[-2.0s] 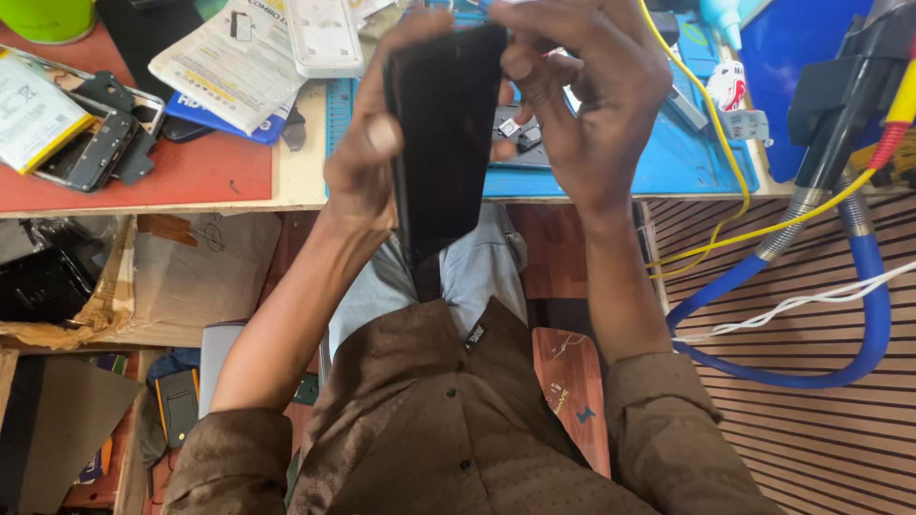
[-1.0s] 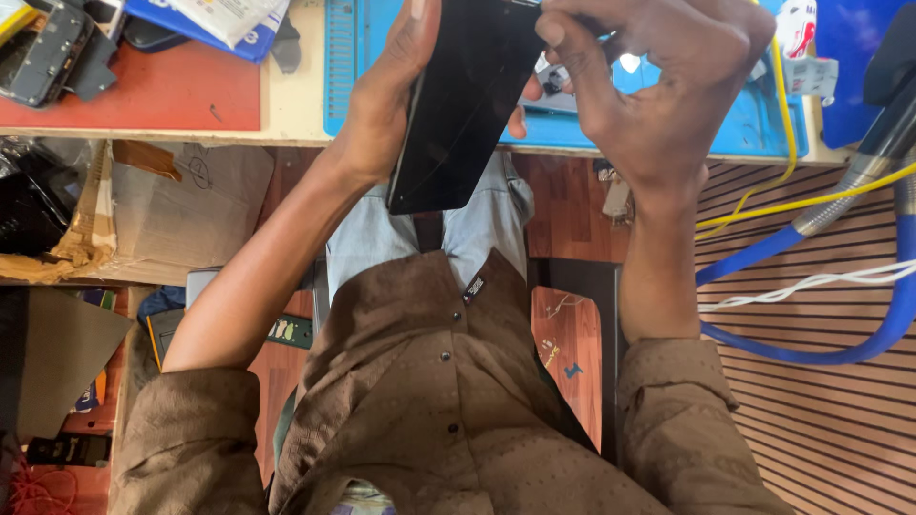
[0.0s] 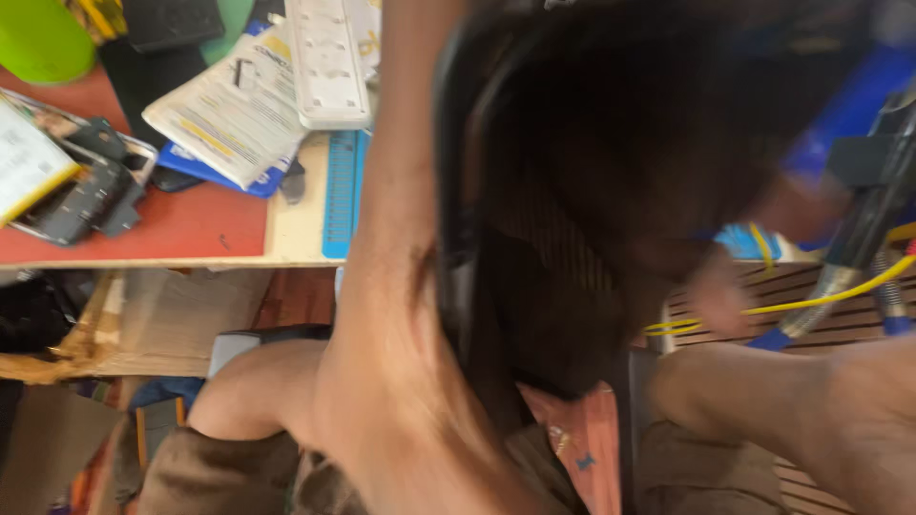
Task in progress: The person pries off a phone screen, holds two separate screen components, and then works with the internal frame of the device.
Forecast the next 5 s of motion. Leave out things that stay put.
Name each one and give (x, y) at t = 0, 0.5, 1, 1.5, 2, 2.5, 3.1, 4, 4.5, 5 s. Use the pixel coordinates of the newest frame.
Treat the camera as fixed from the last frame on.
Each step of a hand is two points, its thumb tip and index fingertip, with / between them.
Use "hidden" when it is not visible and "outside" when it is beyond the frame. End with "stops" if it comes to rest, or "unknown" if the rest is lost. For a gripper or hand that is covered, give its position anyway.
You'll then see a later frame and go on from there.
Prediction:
phone screen panel with black front and silver back: (630, 172) (789, 233) (863, 246) (792, 241) (719, 297) (510, 251) (523, 268) (534, 285) (540, 291) (506, 240)
phone inner frame with black and copper patches: hidden hidden hidden hidden hidden (495, 252) (507, 262) (516, 268) (522, 272) (476, 230)
left hand: (462, 281)/(543, 164) (440, 185)/(555, 158) (456, 131)/(572, 156) (442, 108)/(565, 146) (454, 122)/(580, 160) (442, 118)/(520, 142) (510, 205)/(564, 209) (577, 247)/(586, 226) (571, 251)/(586, 226) (479, 182)/(503, 162)
right hand: (495, 266)/(500, 243) (388, 290)/(392, 264) (342, 266)/(348, 237) (369, 254)/(376, 224) (478, 261)/(487, 220) (579, 164)/(577, 136) (601, 202)/(606, 184) (630, 203)/(611, 202) (634, 202)/(614, 200) (600, 211)/(577, 172)

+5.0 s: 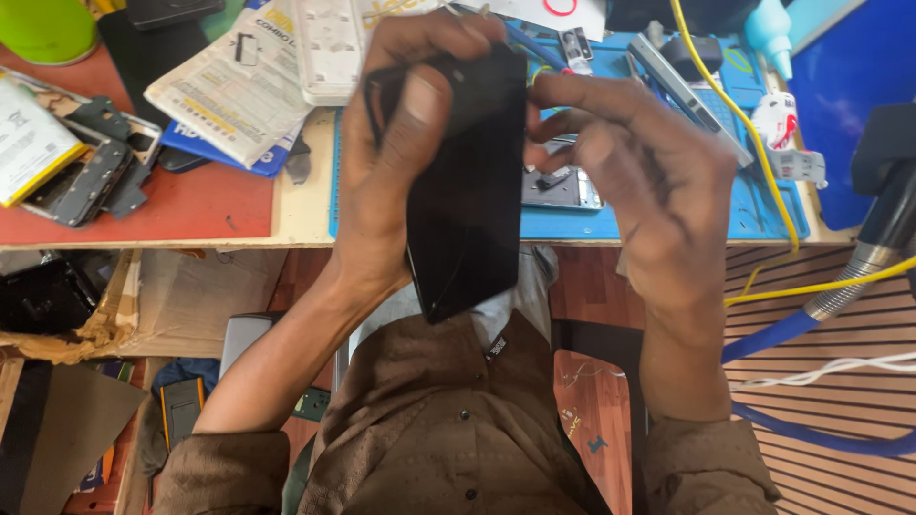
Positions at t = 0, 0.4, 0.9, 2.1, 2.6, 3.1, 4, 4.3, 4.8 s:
phone screen panel with black front and silver back: (467, 183) (421, 157) (516, 239) (528, 371) (510, 383) (582, 91) (602, 54) (612, 58) (528, 118)
phone inner frame with black and copper patches: (429, 172) (370, 162) (310, 228) (336, 410) (275, 401) (336, 140) (375, 150) (392, 168) (398, 193)
left hand: (427, 104)/(463, 87) (398, 255)/(420, 68) (300, 491)/(261, 102) outside/(406, 477) (442, 345)/(334, 336) (227, 113)/(285, 43) outside/(369, 5) outside/(405, 11) (452, 115)/(445, 66)
right hand: (581, 146)/(555, 102) (413, 287)/(467, 135) (524, 189)/(466, 135) (497, 312)/(507, 251) (466, 282)/(480, 230) (622, 133)/(569, 54) (639, 72)/(612, 22) (632, 94)/(651, 6) (567, 180)/(580, 90)

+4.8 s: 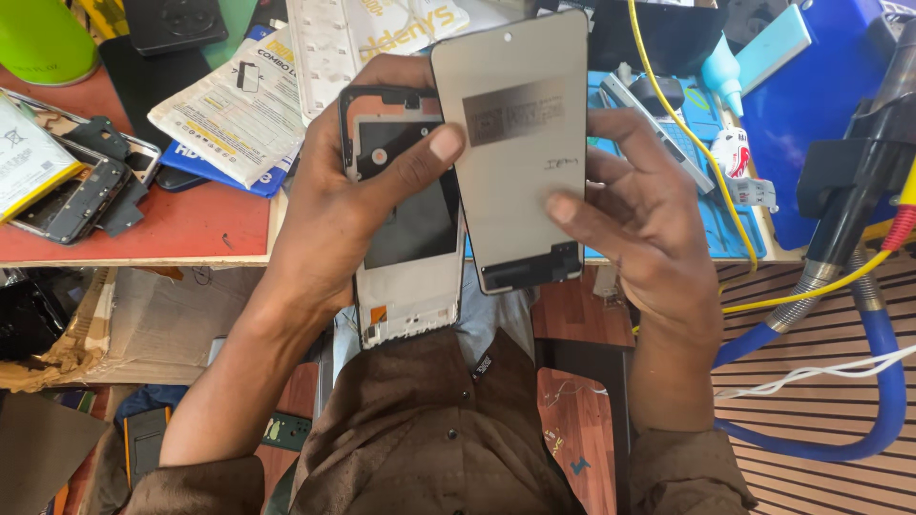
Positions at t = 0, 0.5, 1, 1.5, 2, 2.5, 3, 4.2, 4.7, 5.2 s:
phone screen panel with black front and silver back: hidden hidden hidden (676, 86) (568, 76) (562, 84) (580, 97) stops
phone inner frame with black and copper patches: (404, 215) (403, 226) (404, 225) (357, 183) (410, 208) (406, 200) (397, 195) (427, 224) (454, 211) (473, 149)
yellow rubber bands: (494, 117) (494, 117) (494, 117) (494, 117) (494, 117) (494, 117) (514, 114) (512, 86) (492, 90) (527, 34)
left hand: (455, 147)/(447, 105) (460, 155)/(449, 113) (464, 156)/(453, 112) (323, 37)/(376, 24) (384, 65)/(450, 78) (374, 57)/(441, 65) (354, 55)/(424, 58) (456, 130)/(464, 114) (483, 108)/(479, 109) (515, 51)/(502, 59)
right hand: (554, 204)/(562, 126) (578, 186)/(591, 125) (575, 187)/(587, 124) (692, 110)/(712, 63) (595, 126)/(624, 21) (521, 150)/(503, 124) (529, 124)/(518, 116) (527, 91)/(515, 103) (493, 112)/(495, 110) (531, 61)/(525, 40)

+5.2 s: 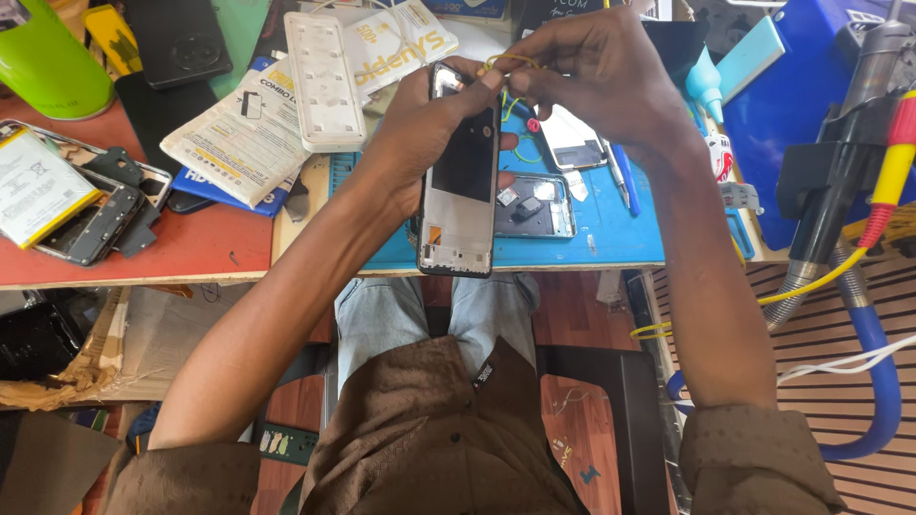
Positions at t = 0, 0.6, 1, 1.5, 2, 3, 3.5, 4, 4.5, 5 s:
phone inner frame with black and copper patches: (461, 169) (465, 143) (454, 170) (463, 238) (458, 190) (499, 184) (505, 191) (501, 190) stops
yellow rubber bands: (507, 63) (528, 35) (566, 102) stops
left hand: (495, 79)/(485, 86) (497, 37)/(484, 45) (468, 65)/(463, 70) (424, 107)/(484, 133) (346, 142)/(381, 79) (391, 131)/(455, 115) (407, 144)/(455, 130) (405, 146)/(460, 130) (407, 151)/(460, 135) (409, 145)/(452, 150)
right hand: (511, 87)/(505, 68) (526, 48)/(523, 30) (577, 74)/(571, 9) (535, 113)/(535, 105) (506, 178)/(500, 149) (584, 119)/(600, 118) (464, 231)/(444, 211) (444, 226)/(438, 208) (444, 233)/(438, 216) (442, 242)/(434, 223)

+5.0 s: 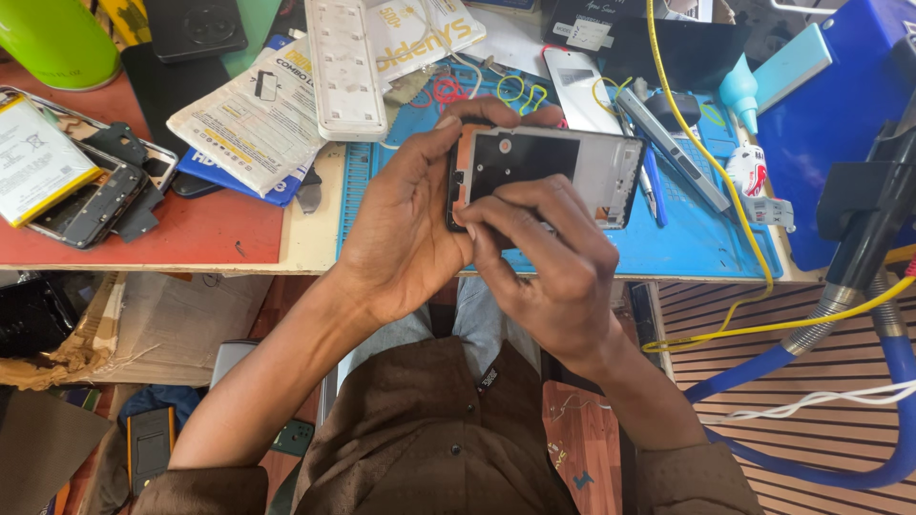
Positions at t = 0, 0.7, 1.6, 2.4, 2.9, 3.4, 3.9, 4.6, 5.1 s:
phone inner frame with black and copper patches: (545, 179) (545, 177) (549, 175) (549, 182) (553, 181) (546, 182) (540, 181) (541, 158) (539, 150)
left hand: (451, 118)/(500, 126) (453, 115)/(500, 125) (455, 114)/(503, 129) (460, 116)/(504, 131) (463, 118)/(508, 124) (458, 123)/(508, 121) (460, 118)/(505, 127) (447, 108)/(525, 81) (483, 182)/(552, 123)
right hand: (476, 227)/(472, 206) (475, 222)/(470, 203) (485, 210)/(483, 192) (481, 233)/(472, 216) (487, 213)/(485, 194) (481, 214)/(480, 195) (504, 229)/(471, 211) (558, 143)/(559, 144) (565, 159)/(581, 167)

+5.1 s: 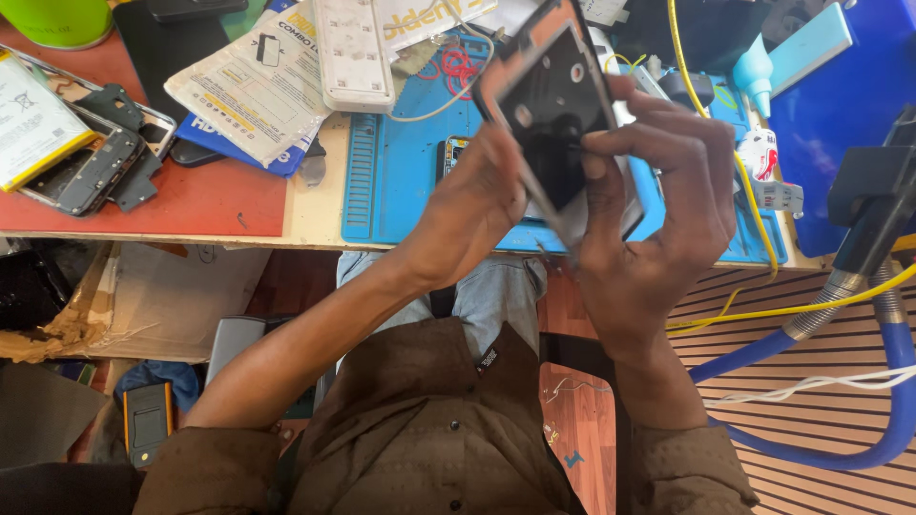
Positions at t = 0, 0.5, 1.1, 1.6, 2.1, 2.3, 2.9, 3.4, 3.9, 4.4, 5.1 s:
phone inner frame with black and copper patches: (561, 126) (546, 209) (542, 210) (539, 219) (524, 228) (522, 227) (501, 224) stops
left hand: (502, 158)/(573, 99) (477, 157)/(544, 106) (474, 159)/(537, 111) (481, 159)/(553, 132) (477, 159)/(539, 149) (475, 160)/(537, 154) (462, 149)/(528, 147) (468, 152)/(536, 153) (469, 153)/(533, 157) (469, 157)/(532, 159) (469, 150)/(547, 166)
right hand: (589, 136)/(605, 145) (529, 155)/(536, 138) (516, 156)/(523, 145) (520, 159)/(530, 135) (531, 155)/(537, 141) (527, 151)/(534, 134) (511, 162)/(514, 153) (518, 150)/(525, 141) (521, 148)/(526, 142) (515, 154)/(522, 143) (520, 159)/(526, 146)

